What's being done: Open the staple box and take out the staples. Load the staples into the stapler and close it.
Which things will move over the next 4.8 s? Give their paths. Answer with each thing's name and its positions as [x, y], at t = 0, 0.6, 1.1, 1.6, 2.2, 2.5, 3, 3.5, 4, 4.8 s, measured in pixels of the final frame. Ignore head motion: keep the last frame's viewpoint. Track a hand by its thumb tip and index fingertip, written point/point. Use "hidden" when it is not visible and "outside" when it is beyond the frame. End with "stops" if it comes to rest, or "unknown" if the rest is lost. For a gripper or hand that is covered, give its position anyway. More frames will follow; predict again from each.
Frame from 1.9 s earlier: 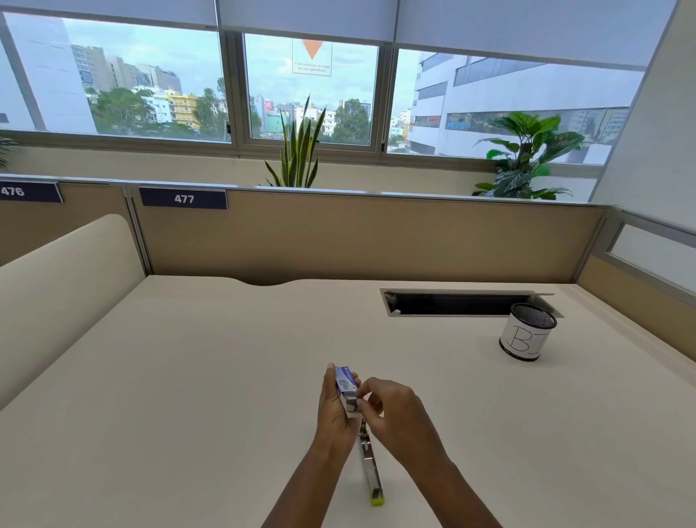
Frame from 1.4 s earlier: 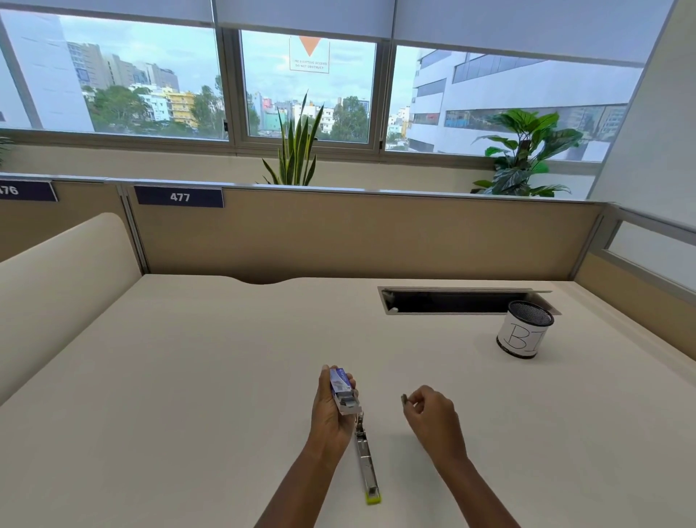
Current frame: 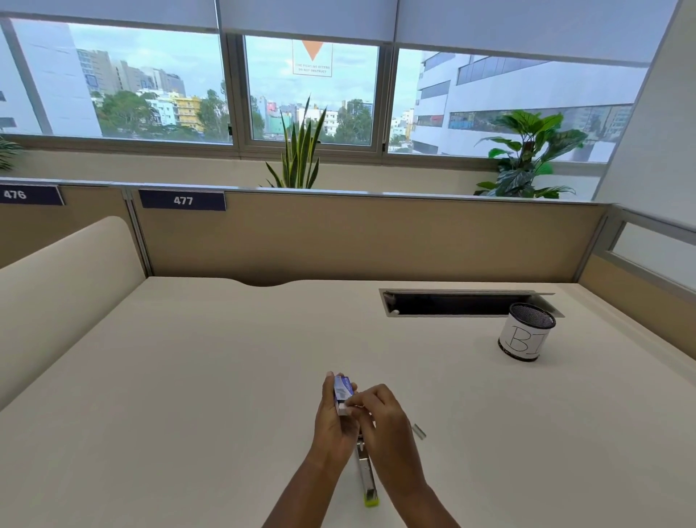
small blue staple box: [344, 393] [364, 386] [433, 374] [520, 376] [526, 380] stops
green and silver stapler: [362, 449] [362, 449] [362, 449] [362, 449] [362, 449] [362, 449] [363, 443] [346, 428] [348, 415] [359, 414]
strip of metal staples: [419, 431] [419, 431] [419, 431] [419, 431] [419, 431] [419, 431] [419, 431] [419, 431] [394, 407] [349, 364]
left hand: [334, 376]/[350, 383] [357, 366]/[368, 377] [350, 379]/[344, 375] [332, 416]/[323, 421] [335, 409]/[322, 410] [333, 421]/[326, 426] [332, 399]/[323, 376] [337, 378]/[362, 388] [329, 371]/[345, 375] [340, 371]/[364, 370]
right hand: [349, 401]/[343, 403] [364, 395]/[370, 391] [433, 385]/[439, 379] [522, 392]/[527, 384] [525, 393]/[530, 381] [456, 387]/[451, 381] [355, 423]/[349, 415] [355, 408]/[345, 403] [415, 422]/[416, 414] [351, 367]/[353, 365]

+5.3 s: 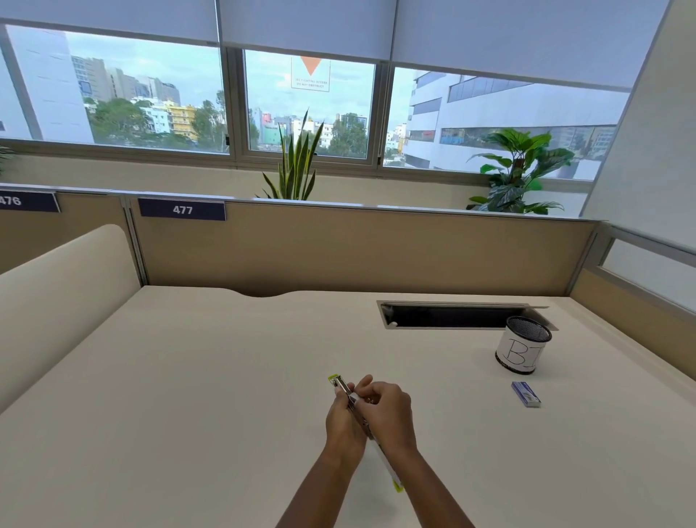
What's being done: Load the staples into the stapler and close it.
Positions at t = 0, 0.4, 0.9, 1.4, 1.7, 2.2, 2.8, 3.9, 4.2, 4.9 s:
green and silver stapler: [363, 425] [361, 422] [362, 427] [360, 428] [363, 433] [362, 431] [367, 444] [366, 452] [368, 455] [358, 459]
left hand: [343, 387]/[357, 387] [345, 395]/[360, 395] [345, 396]/[358, 395] [346, 398]/[359, 398] [347, 397]/[362, 397] [346, 397]/[362, 396] [346, 401]/[360, 403] [344, 408]/[367, 412] [347, 412]/[374, 416] [347, 403]/[360, 420]
right hand: [356, 397]/[353, 392] [355, 399]/[356, 404] [350, 402]/[355, 406] [351, 408]/[354, 412] [353, 407]/[354, 409] [352, 405]/[355, 411] [359, 416]/[355, 416] [358, 416]/[356, 409] [357, 417]/[354, 414] [353, 423]/[348, 407]

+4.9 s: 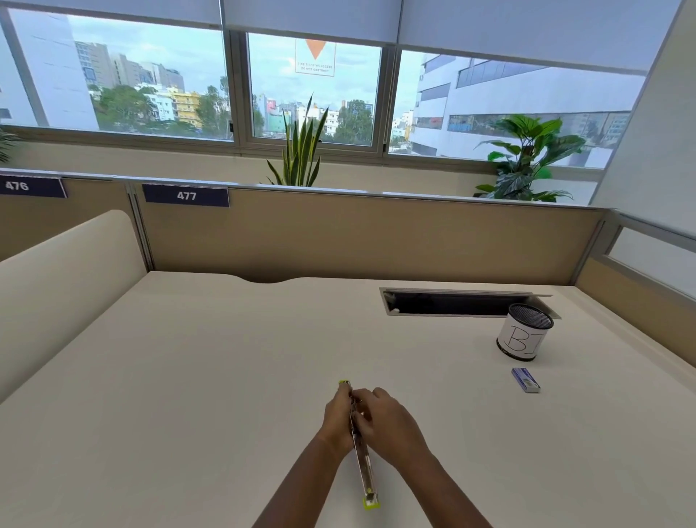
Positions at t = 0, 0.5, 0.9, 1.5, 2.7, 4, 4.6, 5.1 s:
green and silver stapler: [358, 439] [358, 441] [357, 447] [351, 440] [359, 388] [364, 379] [366, 386] [356, 382]
left hand: [348, 385]/[360, 402] [340, 383]/[374, 403] [348, 395]/[370, 408] [341, 387]/[362, 399] [356, 371]/[368, 367] [383, 363]/[389, 365] [378, 381]/[387, 389] [359, 366]/[376, 368]
right hand: [353, 404]/[348, 389] [360, 409]/[348, 387] [370, 477]/[366, 430] [366, 421]/[349, 391] [348, 409]/[349, 398] [366, 384]/[376, 351] [366, 395]/[362, 373] [354, 384]/[365, 356]

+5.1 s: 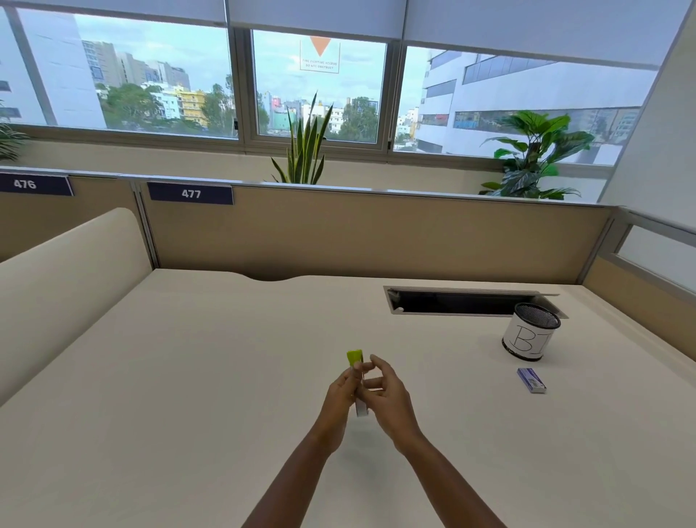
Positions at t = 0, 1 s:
green and silver stapler: [359, 381] [341, 392]
left hand: [362, 364]/[379, 367] [301, 397]/[291, 425]
right hand: [356, 383]/[368, 355] [336, 399]/[353, 390]

